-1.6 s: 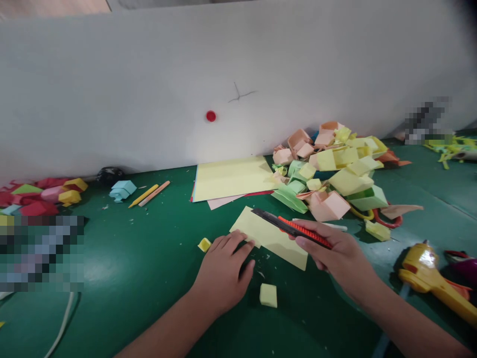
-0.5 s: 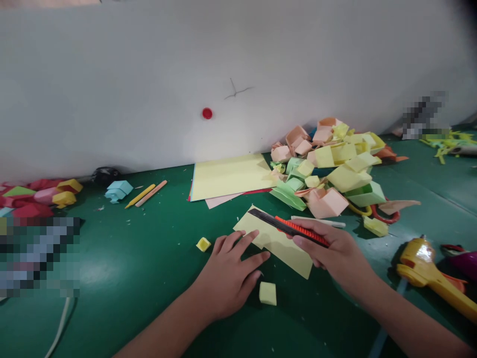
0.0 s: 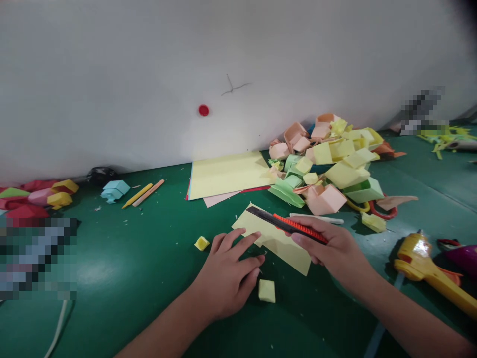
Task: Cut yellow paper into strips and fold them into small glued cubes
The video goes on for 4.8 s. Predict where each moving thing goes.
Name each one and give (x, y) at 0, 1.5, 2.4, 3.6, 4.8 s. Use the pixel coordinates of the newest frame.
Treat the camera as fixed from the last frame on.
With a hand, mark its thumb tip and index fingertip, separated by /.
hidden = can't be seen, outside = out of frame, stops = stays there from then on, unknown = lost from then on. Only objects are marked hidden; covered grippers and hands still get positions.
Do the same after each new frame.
red and black utility knife: (288, 225) (305, 217) (299, 217) (301, 218) (297, 222)
left hand: (254, 268)/(266, 260) (259, 268)/(268, 250) (263, 253)/(263, 254) (267, 246)/(262, 245) (249, 259)/(258, 240)
right hand: (292, 232)/(286, 220) (306, 223)/(300, 213) (306, 224)/(296, 213) (308, 223)/(298, 212) (307, 227)/(295, 216)

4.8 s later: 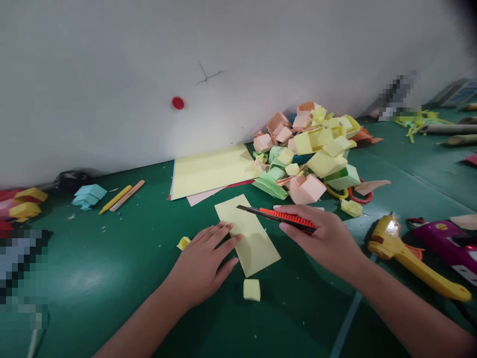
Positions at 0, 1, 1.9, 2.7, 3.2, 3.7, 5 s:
red and black utility knife: (277, 217) (262, 237) (280, 243) (284, 253) (269, 243) (267, 241) (258, 213)
notched yellow paper piece: (247, 235) (248, 236) (219, 226) (233, 227) (237, 231) (242, 237) (247, 268)
small pale yellow paper cube: (252, 289) (252, 289) (252, 289) (252, 289) (252, 289) (252, 289) (254, 302)
left hand: (233, 257)/(242, 237) (233, 294)/(250, 266) (215, 262)/(221, 248) (223, 271)/(234, 247) (224, 278)/(234, 249) (223, 280)/(237, 250) (216, 285)/(237, 282)
right hand: (286, 221)/(275, 211) (271, 241)/(258, 233) (283, 245)/(271, 238) (293, 253)/(270, 248) (280, 247)/(261, 238) (278, 244)/(256, 236) (259, 224)/(253, 210)

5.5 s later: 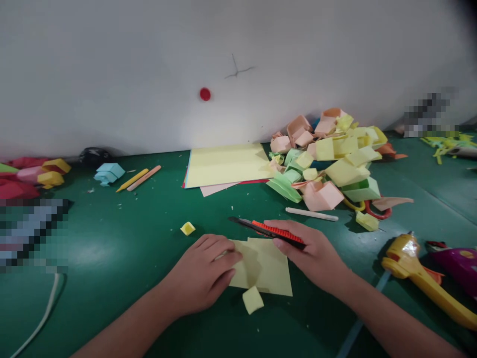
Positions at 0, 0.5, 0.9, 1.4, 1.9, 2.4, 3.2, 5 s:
small pale yellow paper cube: (253, 299) (246, 307) stops

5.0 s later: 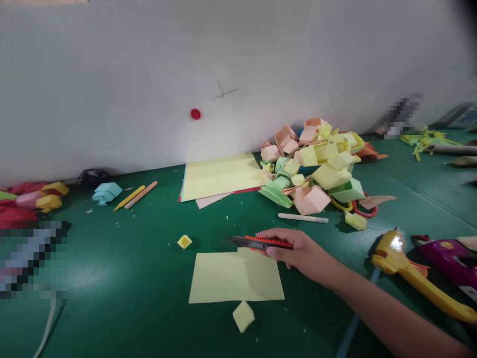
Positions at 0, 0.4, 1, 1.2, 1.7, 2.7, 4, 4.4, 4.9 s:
red and black utility knife: (261, 244) (261, 245) (267, 257) (252, 255) (255, 255) (289, 224) (281, 235) (279, 268) (278, 244)
right hand: (266, 249)/(255, 237) (266, 251)/(254, 240) (269, 264)/(250, 251) (271, 266)/(244, 251) (268, 263)/(247, 247) (297, 230)/(280, 216) (287, 241)/(276, 228) (291, 272)/(273, 263) (286, 250)/(273, 236)

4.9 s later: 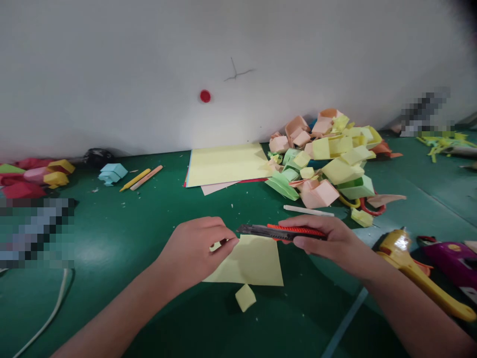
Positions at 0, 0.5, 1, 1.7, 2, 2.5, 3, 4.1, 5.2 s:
red and black utility knife: (283, 233) (280, 242) (279, 249) (282, 226) (287, 221) (278, 255) (279, 235) (276, 236) (262, 294)
left hand: (233, 238)/(233, 247) (230, 235)/(233, 243) (230, 234)/(232, 244) (237, 238)/(237, 247) (238, 237)/(241, 245) (233, 231)/(236, 237) (234, 234)/(237, 238) (236, 241)/(239, 216) (267, 253)/(261, 261)
right hand: (291, 239)/(278, 225) (287, 247)/(274, 238) (288, 253)/(274, 244) (297, 234)/(282, 219) (291, 226)/(281, 212) (291, 260)/(276, 247) (285, 241)/(274, 228) (285, 243)/(274, 229) (292, 300)/(263, 276)

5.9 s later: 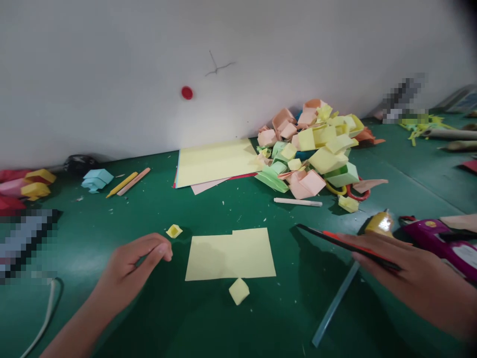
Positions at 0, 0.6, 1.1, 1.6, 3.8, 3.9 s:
red and black utility knife: (347, 246) (350, 242) (294, 258) (321, 247) (395, 225) (363, 223)
left hand: (166, 246)/(167, 262) (135, 223)/(145, 218) (202, 237)/(211, 210) (251, 245)/(250, 249) (290, 269)/(304, 241) (291, 262)/(302, 238)
right hand: (355, 254)/(333, 236) (357, 254)/(337, 235) (306, 268)/(284, 251) (327, 255)/(309, 238) (420, 252)/(406, 224) (370, 231)/(360, 210)

